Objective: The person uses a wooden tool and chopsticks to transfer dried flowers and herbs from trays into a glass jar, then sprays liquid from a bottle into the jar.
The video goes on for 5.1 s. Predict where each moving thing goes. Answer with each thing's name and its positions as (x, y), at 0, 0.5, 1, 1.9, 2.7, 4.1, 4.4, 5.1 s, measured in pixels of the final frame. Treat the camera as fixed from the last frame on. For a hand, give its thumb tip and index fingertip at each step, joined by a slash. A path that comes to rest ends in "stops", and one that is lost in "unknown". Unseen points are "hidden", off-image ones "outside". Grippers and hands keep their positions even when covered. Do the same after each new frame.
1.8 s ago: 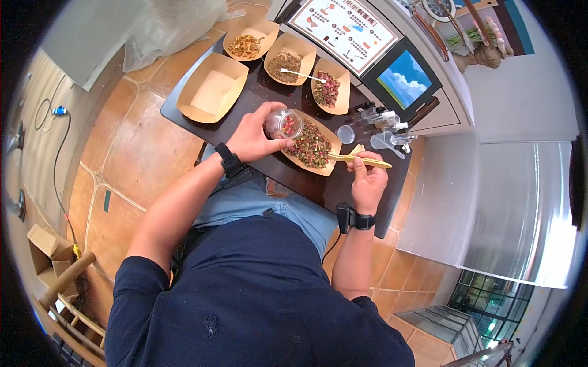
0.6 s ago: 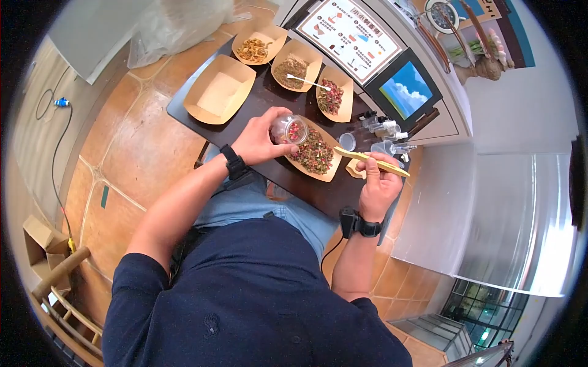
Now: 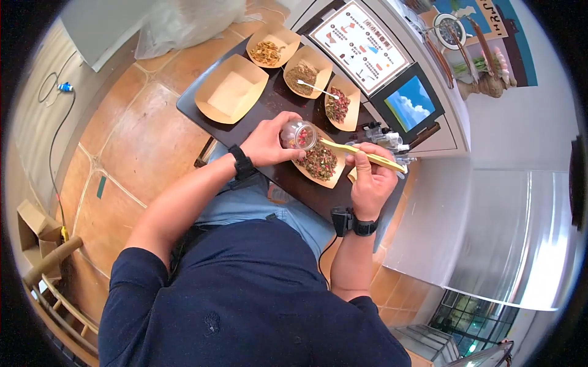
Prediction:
wooden tongs: (362, 154) (352, 150) (369, 158) (342, 170) (339, 167) (356, 174) (371, 204) (350, 330)
right hand: (358, 152)/(361, 147) (346, 148)/(350, 143) (364, 156)/(366, 151) (337, 169)/(338, 165) (336, 166)/(336, 162) (352, 174)/(355, 169) (362, 198)/(369, 190) (334, 342)/(330, 361)

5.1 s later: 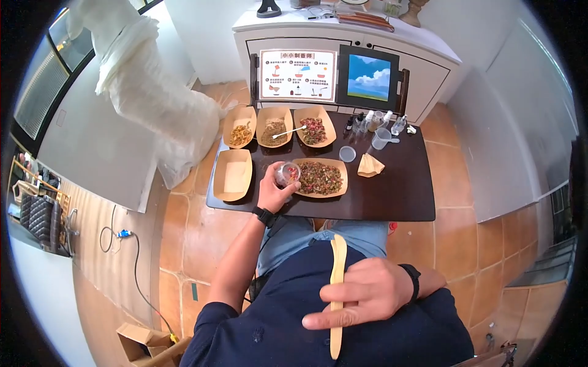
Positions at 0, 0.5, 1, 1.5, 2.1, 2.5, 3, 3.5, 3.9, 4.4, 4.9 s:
wooden tongs: (337, 294) (333, 298) (337, 176) (341, 170) (334, 173) (326, 176) (330, 173) (335, 163) (322, 154) (329, 151) (350, 160)
right hand: (338, 312)/(309, 321) (338, 312)/(305, 329) (334, 178)/(333, 165) (336, 168)/(336, 166) (328, 177)/(328, 172) (321, 179)/(321, 174) (323, 177)/(324, 173) (327, 166)/(328, 163) (312, 158)/(314, 152) (321, 154)/(323, 149) (343, 162)/(346, 158)

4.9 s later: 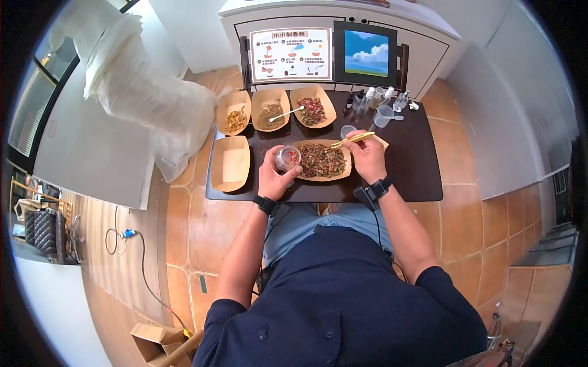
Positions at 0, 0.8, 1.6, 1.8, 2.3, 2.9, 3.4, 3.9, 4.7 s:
wooden tongs: (353, 139) (361, 144) (354, 142) (356, 142) (356, 138) (323, 157) (352, 145) (346, 153) (329, 150)
right hand: (345, 143)/(348, 138) (354, 145)/(356, 141) (348, 145)/(350, 140) (349, 144)/(351, 140) (348, 138)/(350, 134) (318, 162)/(319, 153) (343, 150)/(345, 143) (341, 156)/(342, 150) (325, 155)/(326, 147)

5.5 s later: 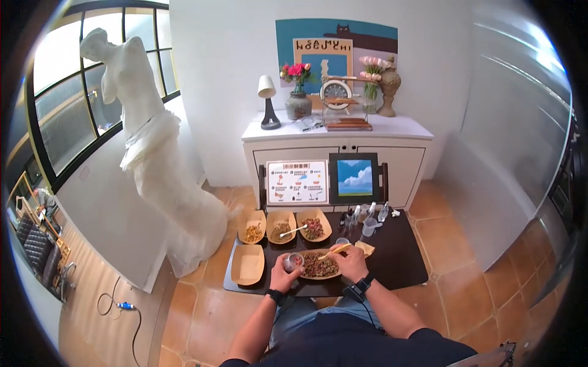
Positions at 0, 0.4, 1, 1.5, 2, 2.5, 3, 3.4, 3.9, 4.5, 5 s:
wooden tongs: (334, 251) (335, 250) (324, 240) (309, 245) (341, 248) (338, 251) (328, 250) (333, 253) (325, 257) (332, 254) (341, 248)
right hand: (330, 253)/(332, 250) (330, 252)/(332, 249) (319, 242)/(320, 239) (306, 247)/(308, 242) (334, 250)/(338, 245) (333, 254)/(335, 250) (321, 255)/(325, 251) (328, 256)/(330, 252) (319, 262)/(321, 258) (326, 258)/(329, 254) (335, 249)/(338, 247)

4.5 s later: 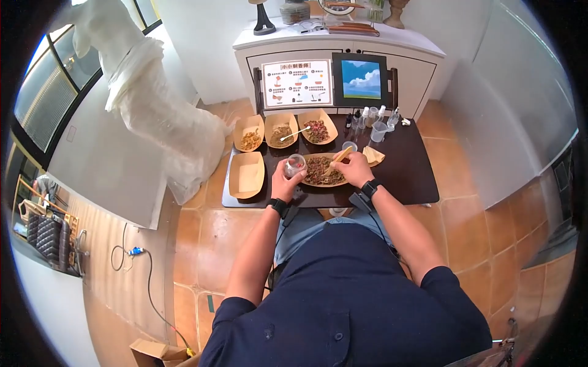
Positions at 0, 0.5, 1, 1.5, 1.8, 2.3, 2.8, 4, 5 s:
wooden tongs: (339, 159) (350, 152) (332, 159) (342, 153) (340, 154) (344, 154) (347, 151) (338, 160) (339, 158)
right hand: (333, 164)/(336, 159) (343, 153)/(346, 150) (327, 162)/(329, 159) (339, 157)/(341, 151) (335, 158)/(339, 154) (339, 155)/(343, 155) (340, 153)/(343, 153) (334, 166)/(335, 162) (334, 162)/(335, 159)

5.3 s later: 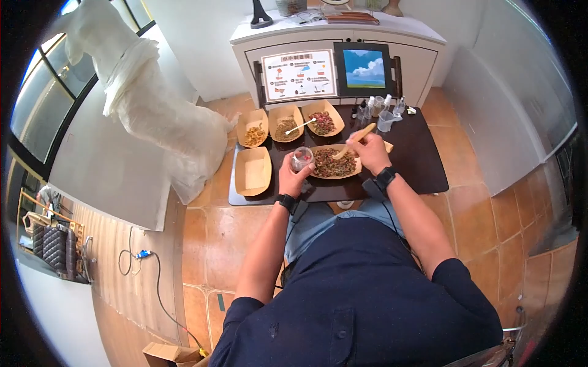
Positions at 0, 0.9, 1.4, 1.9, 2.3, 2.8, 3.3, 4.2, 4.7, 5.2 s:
wooden tongs: (355, 140) (340, 133) (351, 133) (364, 143) (352, 148) (347, 153) (351, 149) (347, 148) (369, 127) (375, 141)
right hand: (348, 141)/(349, 141) (340, 127)/(338, 130) (345, 131)/(345, 132) (358, 144)/(362, 142) (344, 149)/(346, 148) (343, 153)/(343, 150) (347, 152)/(349, 148) (343, 149)/(346, 146) (360, 127)/(358, 124) (361, 145)/(365, 133)

